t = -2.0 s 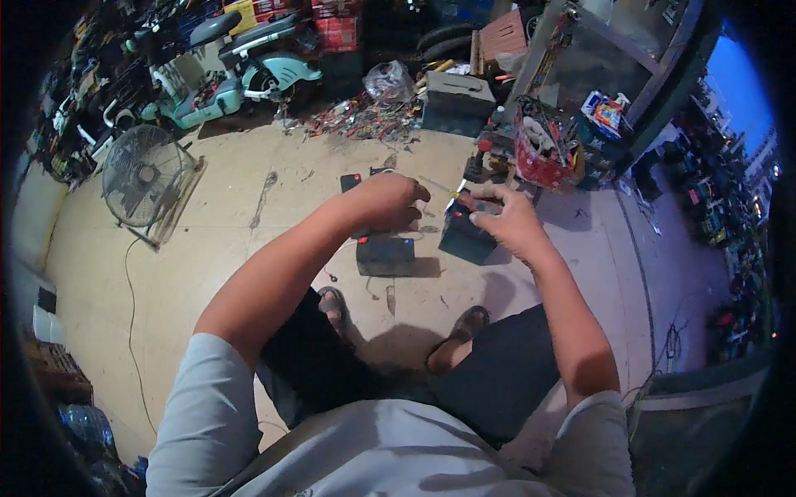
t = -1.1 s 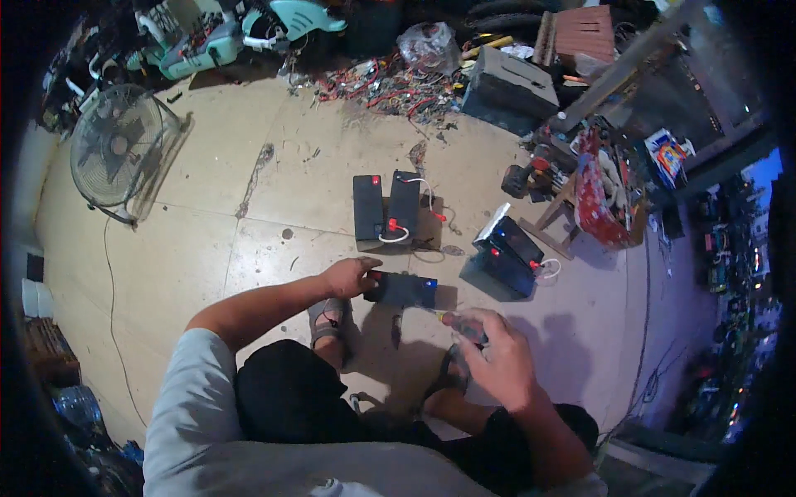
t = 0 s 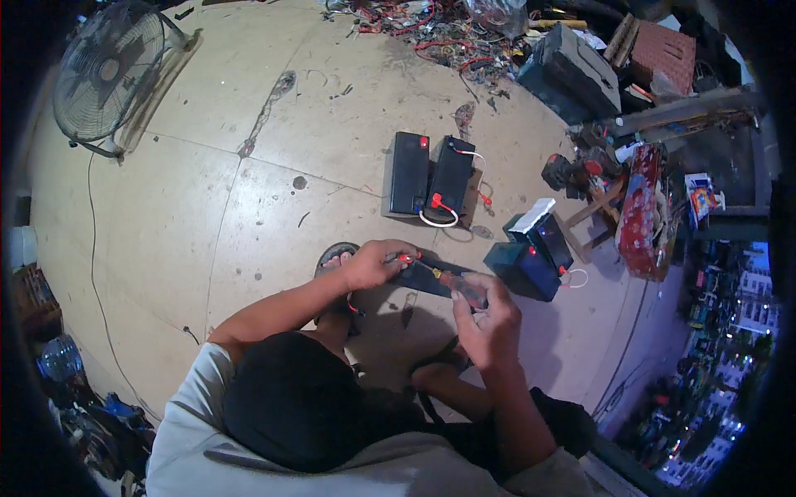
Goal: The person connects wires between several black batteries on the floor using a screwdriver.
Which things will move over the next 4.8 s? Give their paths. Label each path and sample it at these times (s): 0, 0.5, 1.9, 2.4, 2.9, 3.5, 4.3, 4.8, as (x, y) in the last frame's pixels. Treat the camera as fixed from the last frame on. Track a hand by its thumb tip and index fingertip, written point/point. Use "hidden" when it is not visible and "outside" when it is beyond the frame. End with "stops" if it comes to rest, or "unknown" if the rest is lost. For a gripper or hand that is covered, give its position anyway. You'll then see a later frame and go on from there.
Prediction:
red-handled screwdriver: (453, 281) (453, 283) (404, 267) hidden hidden hidden (421, 274) (471, 238)
short white jumper wire: (351, 299) (351, 300) hidden hidden hidden hidden hidden (358, 282)
left hand: (404, 265)/(416, 254) (405, 263)/(409, 257) (387, 286)/(407, 268) (412, 275)/(415, 262) (415, 280)/(424, 265) (405, 277)/(423, 261) (412, 268)/(414, 257) (407, 232)/(413, 226)
right hand: (459, 298)/(471, 279) (462, 299)/(476, 280) (376, 259)/(367, 247) (413, 293)/(409, 261) (410, 280)/(426, 245) (400, 281)/(420, 246) (417, 286)/(422, 255) (490, 237)/(506, 221)

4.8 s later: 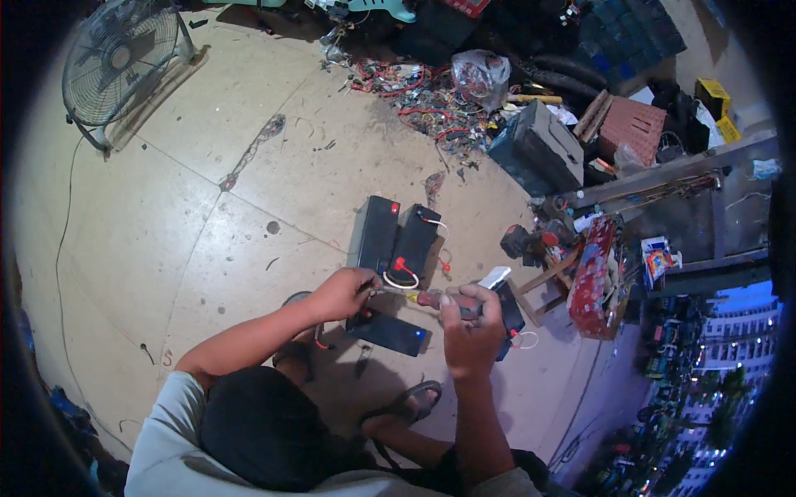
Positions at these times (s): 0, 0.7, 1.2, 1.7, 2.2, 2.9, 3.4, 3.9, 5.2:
red-handled screwdriver: (430, 301) (437, 301) (446, 299) (491, 295) (467, 300) (493, 300) (482, 303) (475, 306) (430, 282)
short white jumper wire: (320, 331) (316, 325) (344, 317) (302, 254) (321, 247) (345, 238) (337, 254) hidden hidden
left hand: (370, 289)/(377, 285) (371, 287)/(370, 288) (372, 280)/(374, 283) (362, 250)/(355, 251) (376, 265)/(375, 259) (386, 272)/(388, 272) (387, 270)/(390, 266) (384, 270)/(377, 263) (378, 265)/(384, 256)
right hand: (447, 301)/(463, 288) (471, 298)/(485, 293) (483, 295)/(479, 291) (532, 304)/(529, 301) (507, 302)/(510, 300) (531, 306)/(529, 304) (519, 306)/(519, 305) (507, 306)/(509, 306) (443, 283)/(455, 278)

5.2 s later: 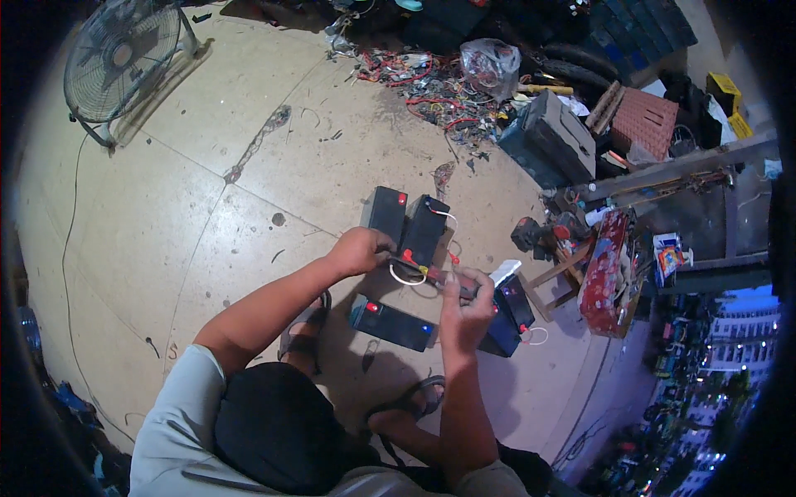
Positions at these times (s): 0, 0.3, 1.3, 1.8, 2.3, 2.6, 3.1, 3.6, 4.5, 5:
red-handled screwdriver: (438, 276) (427, 268) (409, 243) (410, 252) (420, 253) (423, 259) (424, 257) (417, 256) stops
short white jumper wire: hidden hidden hidden hidden hidden hidden (344, 241) (329, 257) (340, 245) hidden
left hand: (386, 257)/(391, 248) (386, 258)/(390, 250) (385, 261)/(388, 254) (357, 256)/(373, 239) (404, 262)/(406, 253) (404, 266)/(402, 257) (404, 269)/(400, 259) (382, 267)/(391, 251) (383, 264)/(392, 253) (391, 269)/(388, 257)
right hand: (451, 277)/(464, 271) (443, 267)/(454, 258) (395, 231)/(404, 210) (428, 259)/(427, 239) (416, 253)/(431, 229) (412, 251)/(431, 225) (418, 249)/(437, 231) (418, 261)/(426, 235) (426, 269)/(427, 251) (434, 265)/(428, 244)

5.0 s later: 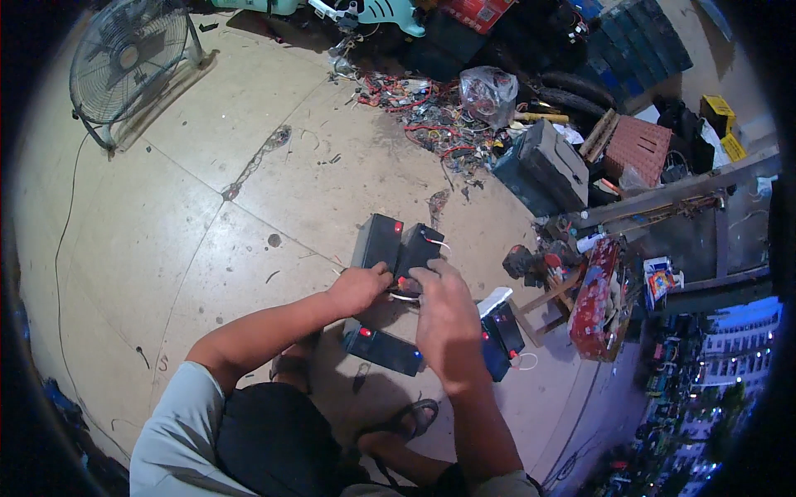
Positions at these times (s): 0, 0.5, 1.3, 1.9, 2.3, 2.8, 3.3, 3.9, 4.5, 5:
red-handled screwdriver: (412, 286) (452, 299) (464, 299) (457, 297) (455, 296) (456, 298) (455, 298) (420, 300) (431, 298) (439, 276)
left hand: (385, 295)/(382, 284) (388, 285)/(390, 290) (397, 283)/(401, 275) (400, 275)/(399, 271) (401, 274)/(397, 265) (400, 274)/(397, 266) (402, 273)/(396, 264) (399, 274)/(396, 266) (394, 286)/(405, 281) (394, 284)/(402, 280)
right hand: (428, 295)/(424, 274) (487, 300)/(495, 287) (487, 307)/(502, 294) (474, 305)/(488, 292) (467, 302)/(481, 289) (470, 303)/(483, 290) (472, 303)/(485, 291) (432, 326)/(422, 317) (431, 309)/(430, 291) (434, 253)/(441, 242)

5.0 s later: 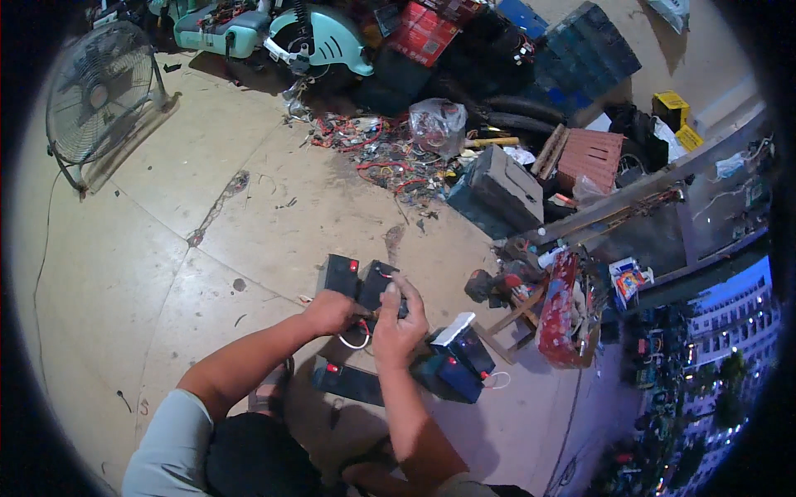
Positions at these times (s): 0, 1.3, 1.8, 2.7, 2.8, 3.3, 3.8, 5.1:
red-handled screwdriver: (393, 309) (379, 317) (378, 319) (379, 318) (382, 317) (374, 317) (379, 317) (424, 312)
right hand: (386, 288)/(391, 277) (383, 322)/(383, 302) (391, 317)/(388, 303) (385, 320)/(385, 303) (387, 321)/(389, 306) (387, 327)/(380, 308) (392, 320)/(390, 306) (447, 307)/(462, 286)

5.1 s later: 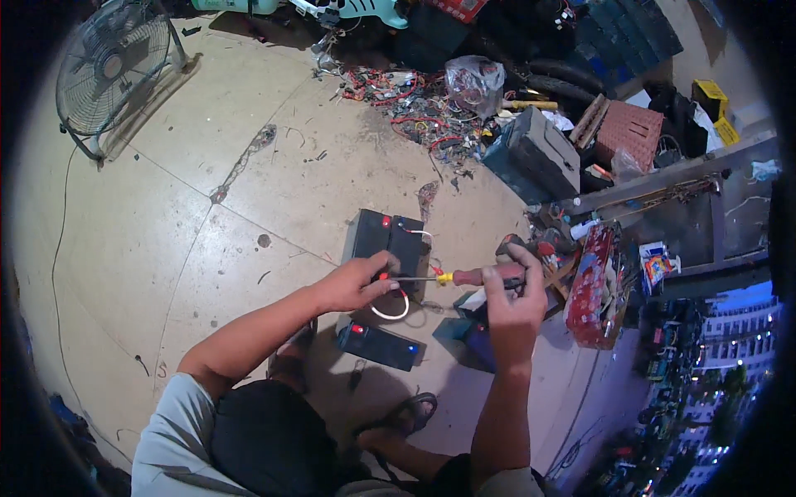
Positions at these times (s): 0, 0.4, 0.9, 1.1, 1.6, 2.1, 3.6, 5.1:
red-handled screwdriver: (463, 277) (468, 272) (463, 239) (449, 234) (447, 234) (429, 204) stops
short white jumper wire: (393, 314) (378, 310) (368, 267) (364, 279) (363, 281) (365, 280) (373, 264) (373, 256)
left hand: (393, 287)/(385, 278) (398, 272)/(381, 273) (383, 233)/(387, 223) (385, 248)/(392, 235) (382, 249)/(395, 230) (385, 249)/(394, 232) (402, 231)/(410, 216) (396, 238)/(398, 223)
right hand: (487, 274)/(505, 252) (504, 264)/(510, 257) (487, 244)/(504, 237) (460, 236)/(478, 227) (455, 237)/(470, 228) (425, 203)/(434, 194) (429, 204)/(434, 180) (441, 208)/(439, 193)

